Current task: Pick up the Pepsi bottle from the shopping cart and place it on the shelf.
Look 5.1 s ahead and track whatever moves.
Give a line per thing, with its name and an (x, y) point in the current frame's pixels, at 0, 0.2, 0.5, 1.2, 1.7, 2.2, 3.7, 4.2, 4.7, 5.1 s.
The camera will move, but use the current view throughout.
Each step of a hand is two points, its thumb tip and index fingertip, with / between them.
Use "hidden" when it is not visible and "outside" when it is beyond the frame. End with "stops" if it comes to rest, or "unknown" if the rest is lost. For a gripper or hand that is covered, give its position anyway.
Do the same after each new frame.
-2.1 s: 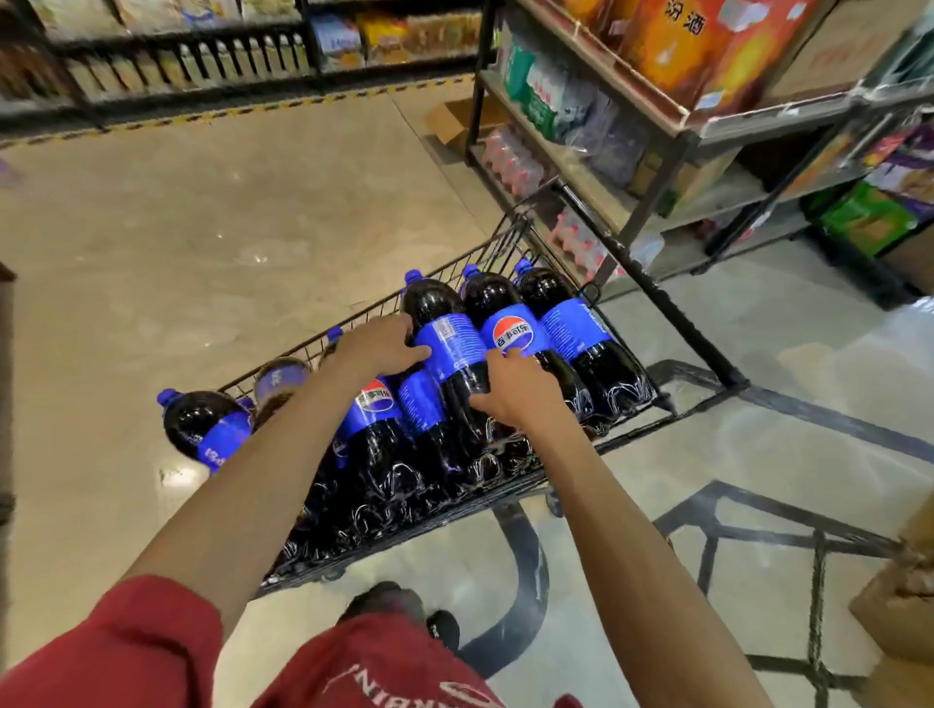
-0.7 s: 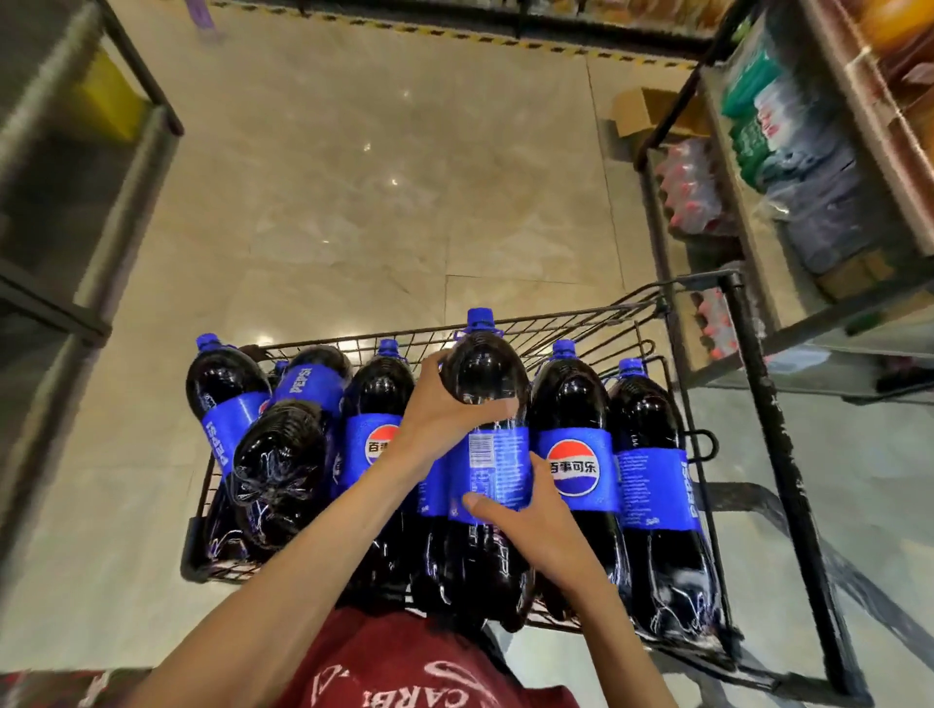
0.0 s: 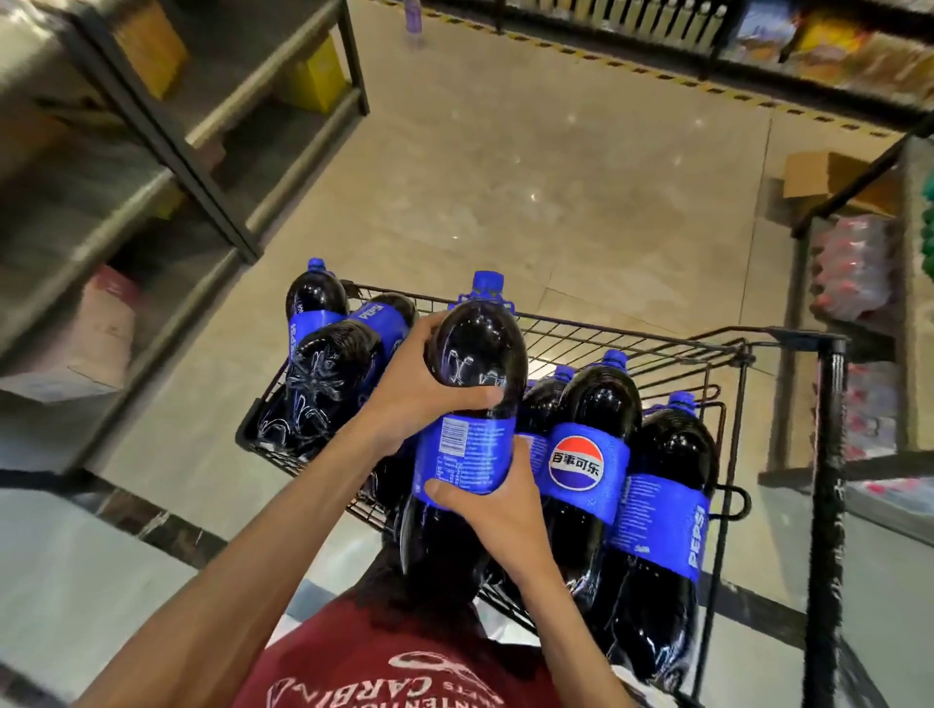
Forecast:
large Pepsi bottle: (467, 438) (433, 442) (327, 453) outside outside outside outside outside outside outside
left hand: (497, 404)/(462, 325) (459, 398)/(413, 313) (343, 410)/(283, 313) outside outside outside outside outside outside outside
right hand: (425, 493)/(478, 441) (397, 503)/(452, 429) (321, 526)/(370, 433) outside outside outside outside outside outside outside

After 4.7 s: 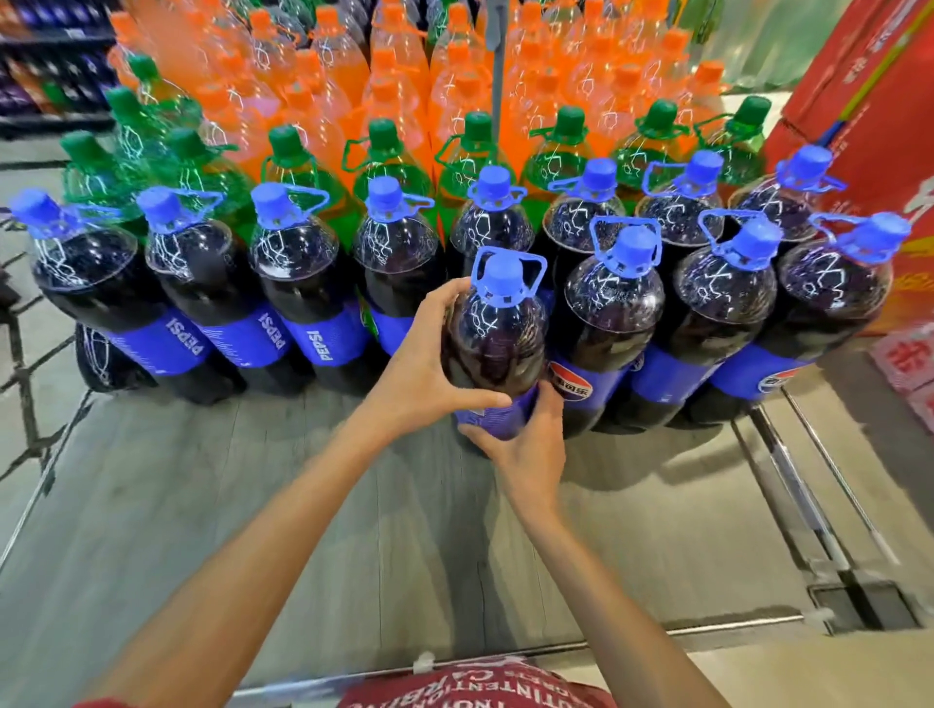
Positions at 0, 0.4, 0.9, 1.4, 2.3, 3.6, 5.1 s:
large Pepsi bottle: (498, 362) (503, 340) (503, 337) (501, 343) (488, 350) hidden hidden
left hand: (510, 402)/(471, 285) (512, 389)/(471, 276) (511, 385)/(466, 277) (514, 383)/(463, 282) (459, 491)/(483, 438) unknown
right hand: (460, 425)/(531, 375) (468, 418)/(545, 384) (463, 415)/(533, 391) (492, 423)/(538, 385) (531, 585)/(594, 543) unknown

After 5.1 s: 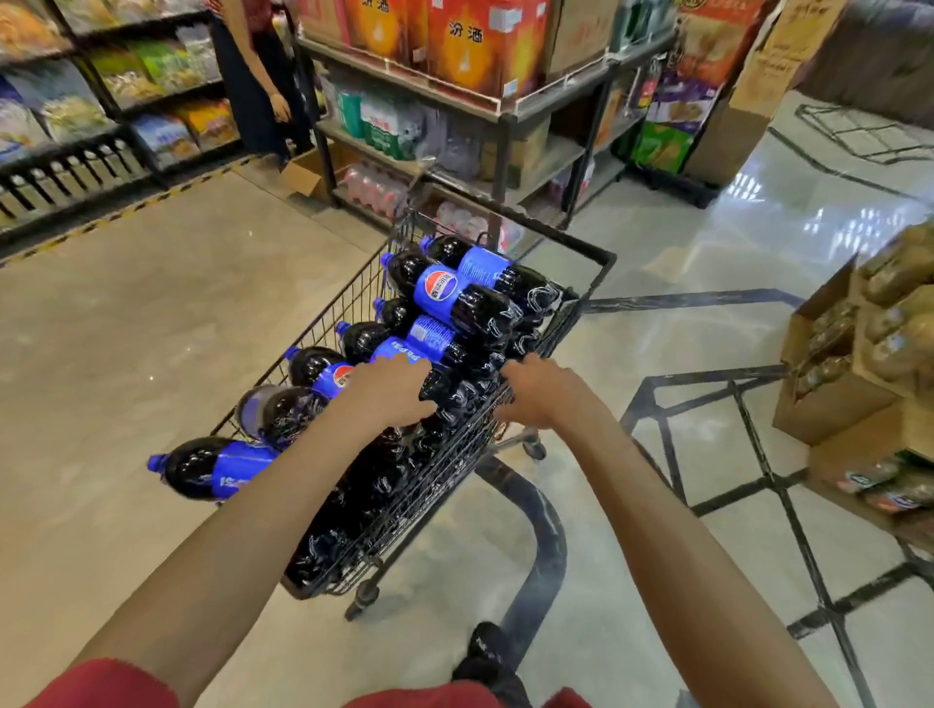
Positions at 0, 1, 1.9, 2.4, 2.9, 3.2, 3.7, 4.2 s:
large Pepsi bottle: (445, 293) (445, 293) (448, 296) (453, 293) (451, 302) (432, 319) (388, 508) outside
left hand: (433, 402)/(419, 373) (434, 275)/(399, 280) (437, 248)/(395, 277) (446, 261)/(394, 262) (441, 270)/(385, 276) (425, 277)/(357, 304) (378, 476)/(277, 566) outside
right hand: (495, 412)/(511, 377) (476, 310)/(481, 285) (449, 306)/(457, 266) (466, 308)/(452, 291) (472, 312)/(454, 302) (464, 334)/(430, 318) (455, 527)/(382, 496) outside

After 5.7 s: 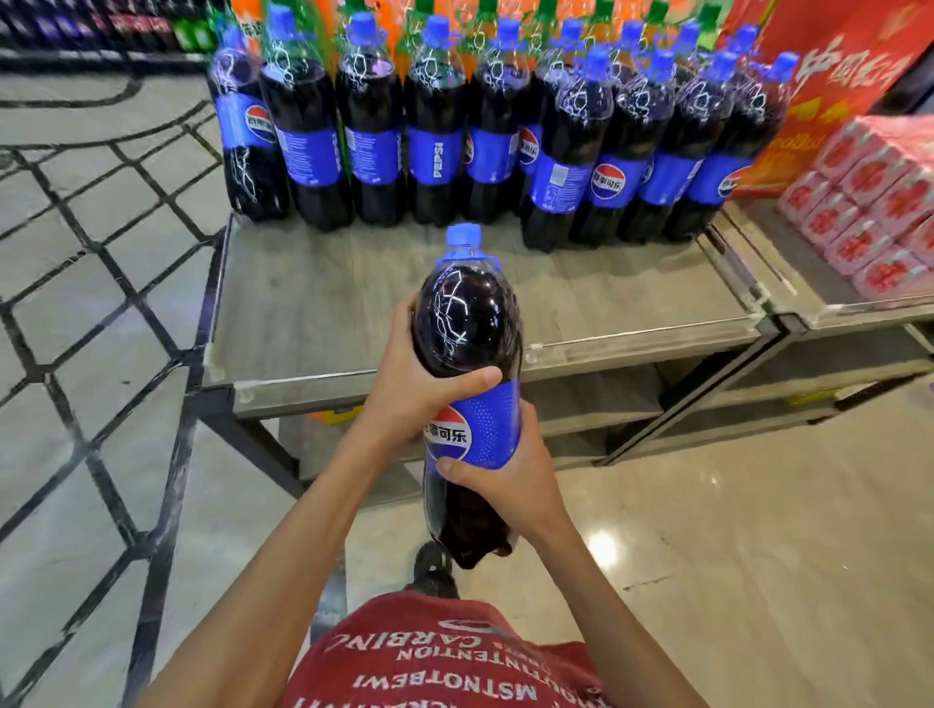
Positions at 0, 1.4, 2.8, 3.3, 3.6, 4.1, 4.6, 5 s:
large Pepsi bottle: (470, 404) (508, 185) (512, 171) (508, 158) stops
left hand: (497, 381)/(444, 303) (521, 193)/(492, 115) (517, 183)/(499, 108) (522, 165)/(494, 99) (516, 175)/(490, 103) (512, 182)/(480, 132) (484, 224)/(477, 195) (498, 254)/(508, 225)
right hand: (435, 465)/(489, 401) (491, 240)/(517, 205) (488, 236)/(532, 218) (486, 225)/(527, 218) (485, 225)/(526, 218) (501, 228)/(526, 215) (515, 246)/(532, 238) (562, 299)/(592, 282)

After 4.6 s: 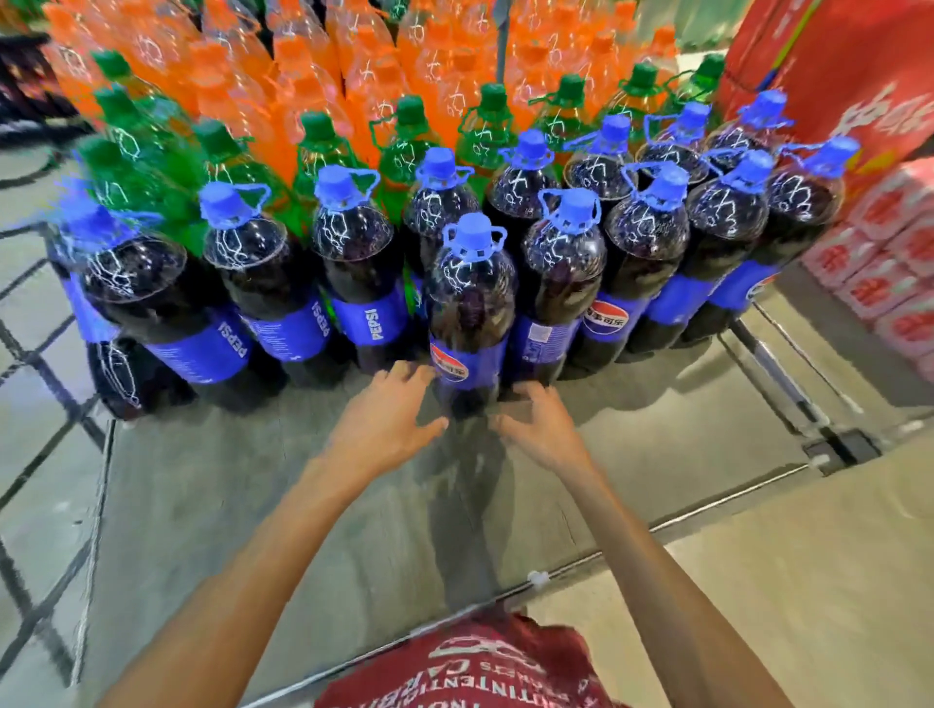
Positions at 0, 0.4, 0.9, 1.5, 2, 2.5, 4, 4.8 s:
left hand: (446, 420)/(432, 369) (470, 474)/(480, 415) (629, 686)/(676, 612) unknown
right hand: (493, 422)/(514, 395) (568, 523)/(605, 477) outside unknown

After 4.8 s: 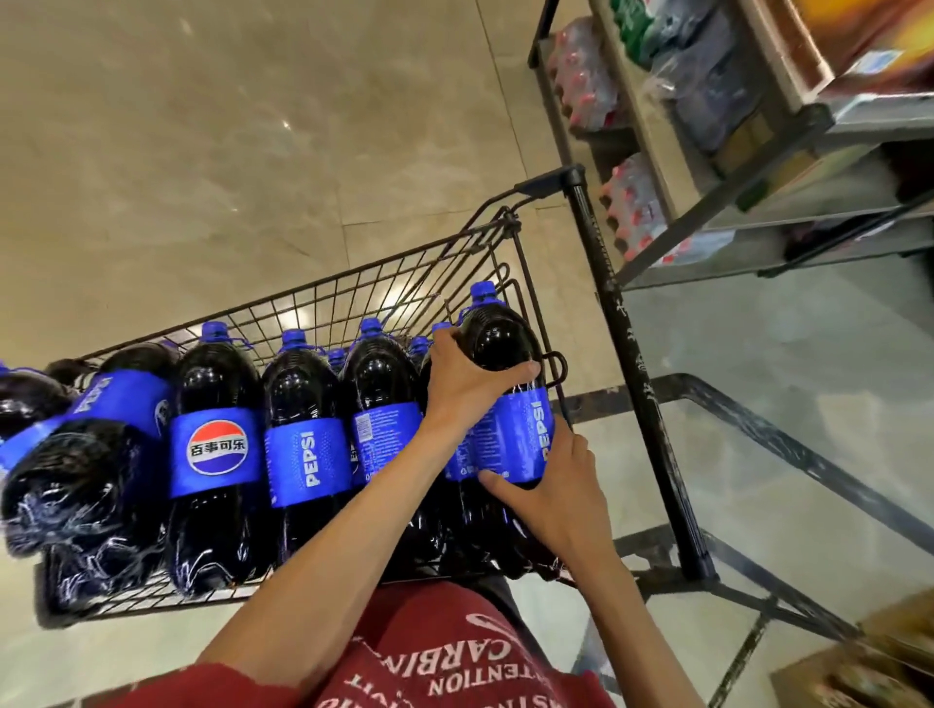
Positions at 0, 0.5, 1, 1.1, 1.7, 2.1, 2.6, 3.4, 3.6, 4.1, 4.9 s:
large Pepsi bottle: (508, 426) (518, 448) (485, 488) (454, 514) outside outside outside hidden hidden hidden hidden
left hand: (540, 368)/(471, 330) (538, 401)/(464, 344) (499, 452)/(391, 404) (466, 483)/(342, 447) outside unknown
right hand: (479, 473)/(544, 416) (511, 525)/(525, 450) (497, 578)/(494, 481) (482, 615)/(470, 503) outside outside outside unknown

